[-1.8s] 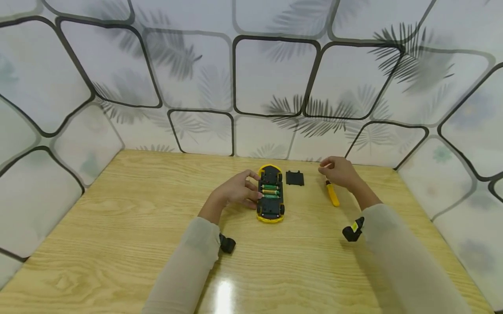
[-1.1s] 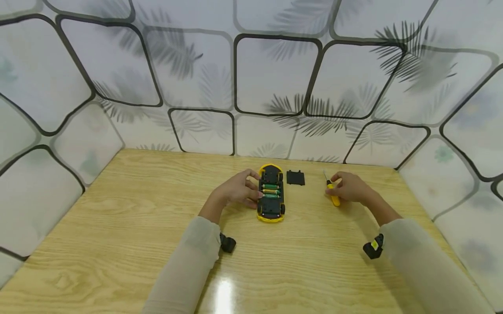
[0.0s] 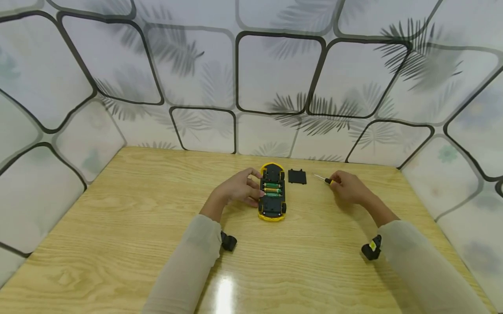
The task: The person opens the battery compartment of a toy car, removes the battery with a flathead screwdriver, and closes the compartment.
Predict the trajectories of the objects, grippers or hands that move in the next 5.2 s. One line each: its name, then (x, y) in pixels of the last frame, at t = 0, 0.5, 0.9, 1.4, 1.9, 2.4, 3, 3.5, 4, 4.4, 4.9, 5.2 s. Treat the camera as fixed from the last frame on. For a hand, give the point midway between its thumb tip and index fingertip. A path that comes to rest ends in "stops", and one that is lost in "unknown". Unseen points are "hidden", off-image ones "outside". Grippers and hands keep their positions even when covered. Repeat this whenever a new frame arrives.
yellow-handled screwdriver: (331, 182) (328, 175) (317, 171) (304, 179) (300, 181) (296, 181) (289, 180) (290, 180) (292, 180) (296, 181) (301, 183) (303, 184)
right hand: (330, 182) (322, 175) (312, 173) (303, 180) (299, 181) (298, 180) (294, 177) (294, 177) (296, 178) (297, 179) (299, 182) (299, 185)

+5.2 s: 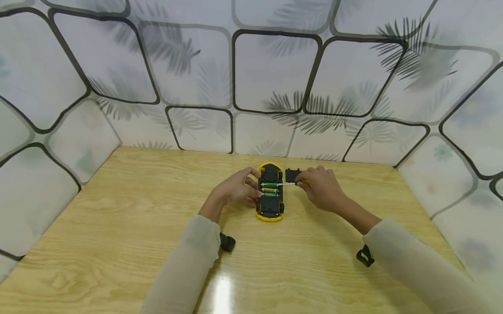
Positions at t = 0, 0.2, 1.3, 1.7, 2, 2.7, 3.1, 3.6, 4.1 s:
yellow-handled screwdriver: (300, 183) (301, 183) (297, 182) (293, 183) (288, 184) (293, 184) (299, 186) stops

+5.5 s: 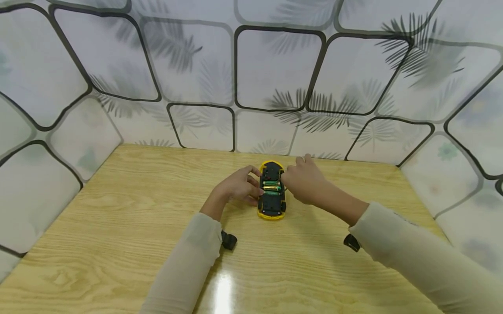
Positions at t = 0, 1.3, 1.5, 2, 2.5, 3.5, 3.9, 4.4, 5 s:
yellow-handled screwdriver: (286, 188) (301, 189) (302, 188) (305, 182) (313, 176) (320, 186) (318, 186) (325, 185) (325, 185)
right hand: (292, 186) (297, 190) (297, 189) (301, 184) (310, 178) (316, 180) (316, 181) (318, 175) (302, 176)

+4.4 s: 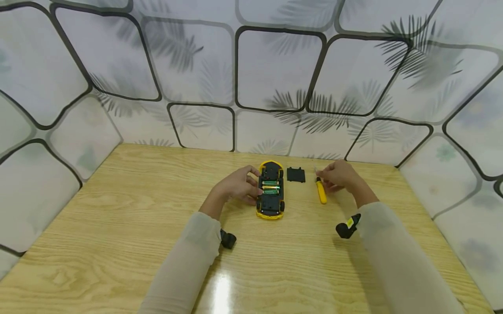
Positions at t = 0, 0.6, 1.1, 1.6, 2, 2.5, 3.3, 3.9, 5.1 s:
green battery: (270, 183) (270, 183) (270, 183) (270, 183) (269, 183) (269, 182) (269, 183) (273, 180) (299, 183)
right hand: (318, 176) (302, 176) (285, 177) (278, 179) (277, 177) (275, 179) (270, 186) (275, 182) (300, 184)

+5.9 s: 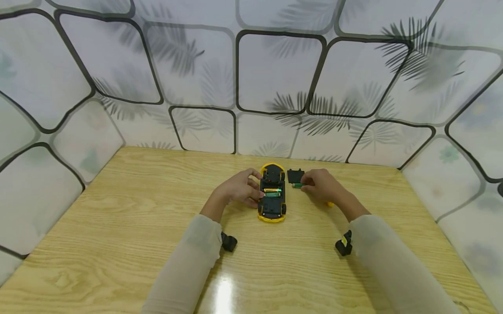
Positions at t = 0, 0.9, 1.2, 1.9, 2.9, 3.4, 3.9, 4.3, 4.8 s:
gold battery: (272, 190) (272, 190) (272, 190) (272, 191) (273, 189) (279, 185) (298, 181) (300, 186) (299, 191)
right hand: (300, 187) (285, 187) (279, 190) (277, 192) (278, 189) (285, 185) (303, 181) (307, 185) (305, 192)

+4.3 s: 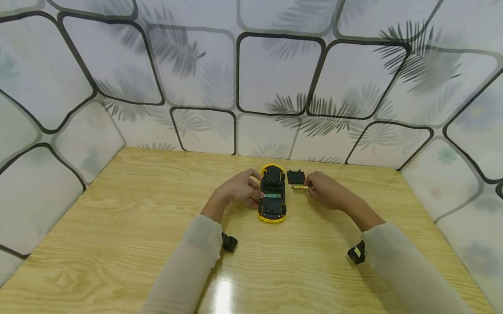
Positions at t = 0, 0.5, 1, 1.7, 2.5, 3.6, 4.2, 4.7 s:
green battery: (273, 195) (273, 195) (273, 195) (273, 195) (271, 195) (272, 195) (277, 192) (295, 193)
right hand: (306, 186) (305, 192) (304, 193) (296, 185) (272, 196) (273, 196) (279, 193) (297, 194)

